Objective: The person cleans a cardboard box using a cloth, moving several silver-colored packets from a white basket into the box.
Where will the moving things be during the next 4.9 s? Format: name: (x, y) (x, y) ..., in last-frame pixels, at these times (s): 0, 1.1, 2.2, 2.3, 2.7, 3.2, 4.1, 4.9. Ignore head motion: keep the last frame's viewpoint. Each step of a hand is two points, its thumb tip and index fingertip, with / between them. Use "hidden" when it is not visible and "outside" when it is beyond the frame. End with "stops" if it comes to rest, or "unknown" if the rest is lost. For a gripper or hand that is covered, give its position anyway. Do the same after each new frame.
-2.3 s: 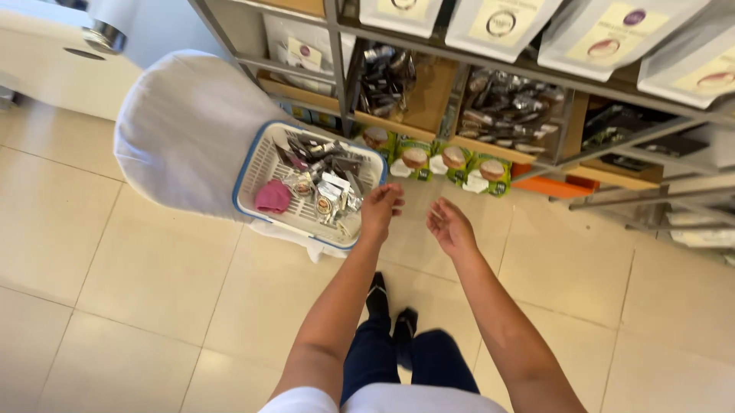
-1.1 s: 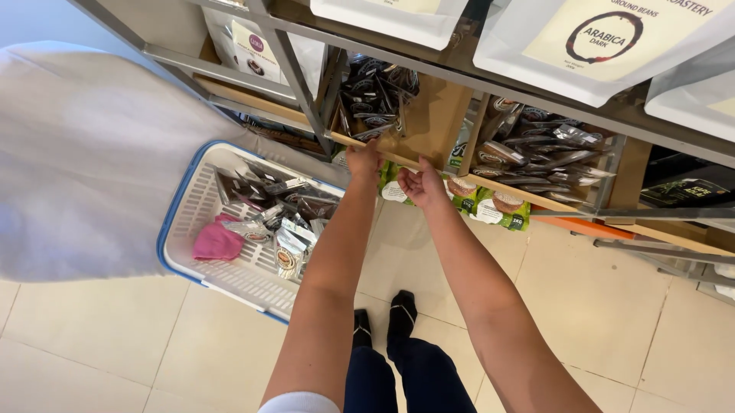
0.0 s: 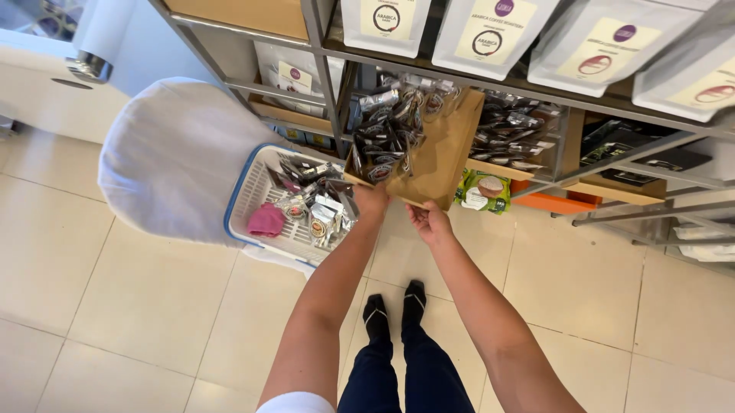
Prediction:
brown cardboard box of packets: (416, 138) (192, 213) outside outside outside outside outside outside
left hand: (379, 184)/(370, 188) (174, 292)/(182, 288) outside outside outside outside outside (134, 258)/(135, 254)
right hand: (424, 201)/(421, 201) (264, 265)/(267, 265) (3, 149)/(27, 154) outside/(5, 124) outside outside outside (213, 256)/(218, 256)

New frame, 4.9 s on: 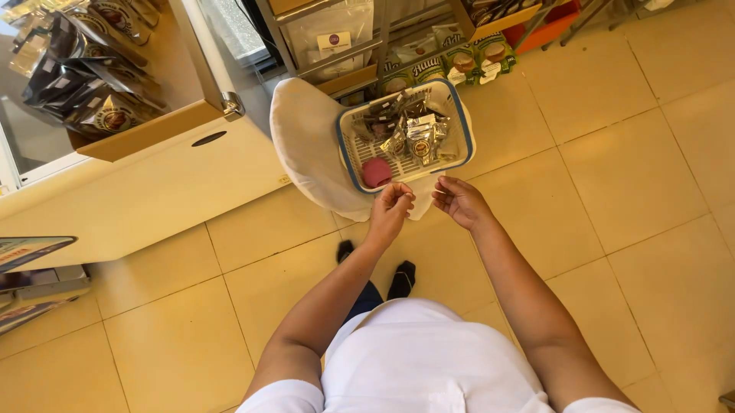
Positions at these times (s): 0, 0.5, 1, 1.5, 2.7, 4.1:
white cloth: hidden hidden hidden (453, 150) (461, 147) (254, 173)
left hand: (411, 196)/(410, 193) (422, 175)/(426, 172) (458, 144)/(458, 141) (460, 147)/(457, 144) (481, 142)/(475, 154) (208, 209)/(198, 206)
right hand: (442, 179)/(442, 179) (463, 174)/(461, 172) (473, 139)/(467, 140) (473, 133)/(467, 134) (470, 139)/(462, 145) (243, 174)/(238, 153)

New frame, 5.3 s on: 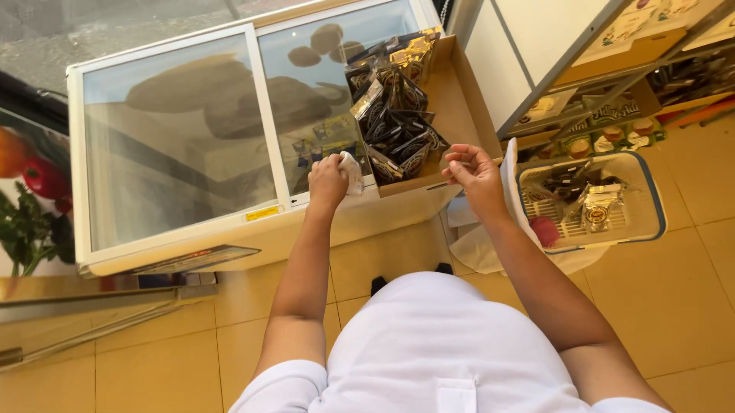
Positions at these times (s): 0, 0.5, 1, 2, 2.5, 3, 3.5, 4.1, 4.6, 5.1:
bunch of silver packets: hidden (422, 143) (444, 146) (492, 148) (504, 149) (506, 145) (537, 197) (698, 293) outside outside
left hand: (342, 172)/(342, 161) (421, 170)/(419, 164) (422, 156)/(414, 151) (483, 141)/(480, 144) (490, 142)/(491, 141) (480, 153)/(469, 133) (517, 192)/(502, 160) (680, 265)/(677, 255) outside outside
right hand: (452, 164)/(455, 149) (452, 151)/(459, 139) (469, 139)/(469, 136) (504, 134)/(500, 132) (513, 149)/(509, 140) (519, 129)/(519, 126) (551, 169)/(552, 167) (716, 261)/(715, 259) outside outside

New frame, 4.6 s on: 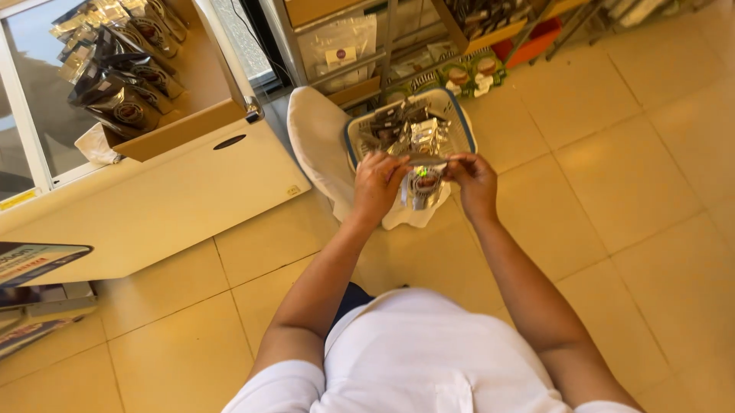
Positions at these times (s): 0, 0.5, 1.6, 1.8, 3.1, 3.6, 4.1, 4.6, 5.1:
bunch of silver packets: (425, 184) (440, 147) (445, 142) (434, 142) hidden hidden hidden hidden hidden
left hand: (410, 168)/(409, 160) (429, 134)/(429, 126) (432, 136)/(430, 136) (420, 139)/(419, 139) (320, 184)/(316, 164) (171, 200)/(164, 184) (44, 131)/(37, 114) (33, 104)/(9, 55) (55, 97)/(55, 85)
right hand: (452, 162)/(453, 158) (459, 133)/(460, 129) (451, 124)/(450, 123) (439, 122)/(437, 121) (344, 150)/(333, 140) (254, 119)/(246, 109) (133, 78)/(130, 67) (97, 85)/(99, 46) (98, 75)/(95, 66)

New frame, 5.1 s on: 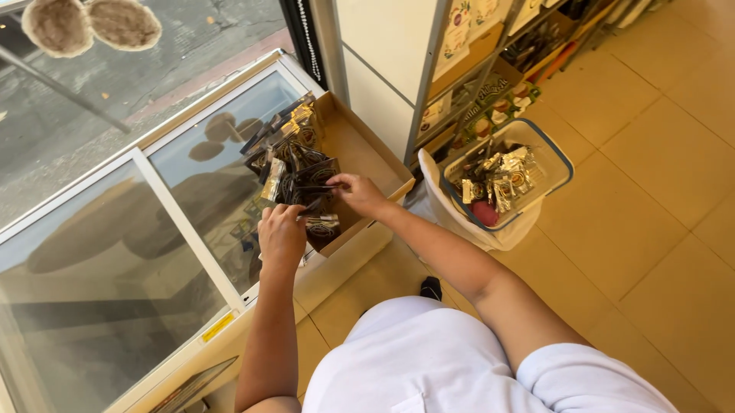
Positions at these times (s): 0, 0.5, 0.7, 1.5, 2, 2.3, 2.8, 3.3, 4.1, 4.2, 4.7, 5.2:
bunch of silver packets: (320, 218) (317, 217) (314, 215) (375, 198) (427, 214) (467, 204) (530, 180) (533, 176) (488, 194) (486, 196) (480, 196) (480, 196)
left hand: (305, 222)/(303, 212) (302, 213)/(301, 210) (301, 211)/(301, 206) (394, 172)/(390, 165) (456, 189)/(458, 185) (501, 180)/(502, 175) (569, 147)/(571, 144) (570, 138)/(567, 139) (503, 164)/(497, 165) (498, 168)/(493, 169) (495, 165)/(489, 158) (546, 164)/(546, 157)
right hand: (334, 193)/(328, 186) (335, 199)/(320, 196) (333, 215)/(315, 199) (410, 158)/(408, 156) (465, 176)/(460, 174) (505, 169)/(501, 166) (574, 140)/(570, 137) (568, 137)/(561, 124) (505, 162)/(501, 156) (503, 165)/(500, 160) (513, 162)/(505, 156) (543, 170)/(533, 166)

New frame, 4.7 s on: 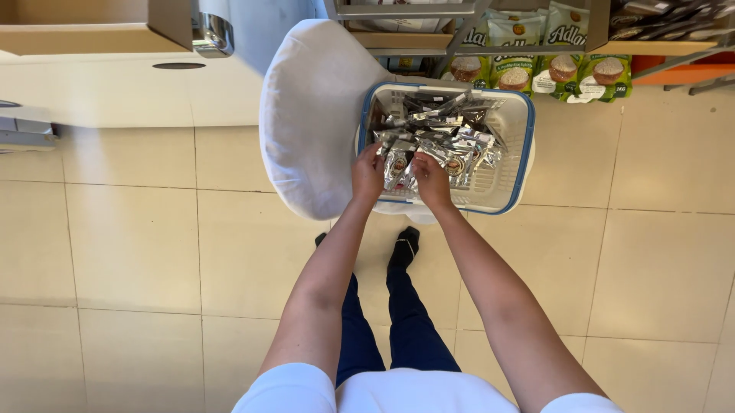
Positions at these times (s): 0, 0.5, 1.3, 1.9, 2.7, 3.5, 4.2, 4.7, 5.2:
left hand: (380, 157)/(382, 143) (359, 218)/(366, 210) outside outside outside outside outside outside outside
right hand: (415, 168)/(414, 155) (387, 213)/(384, 200) (46, 242)/(39, 222) outside outside outside outside outside outside

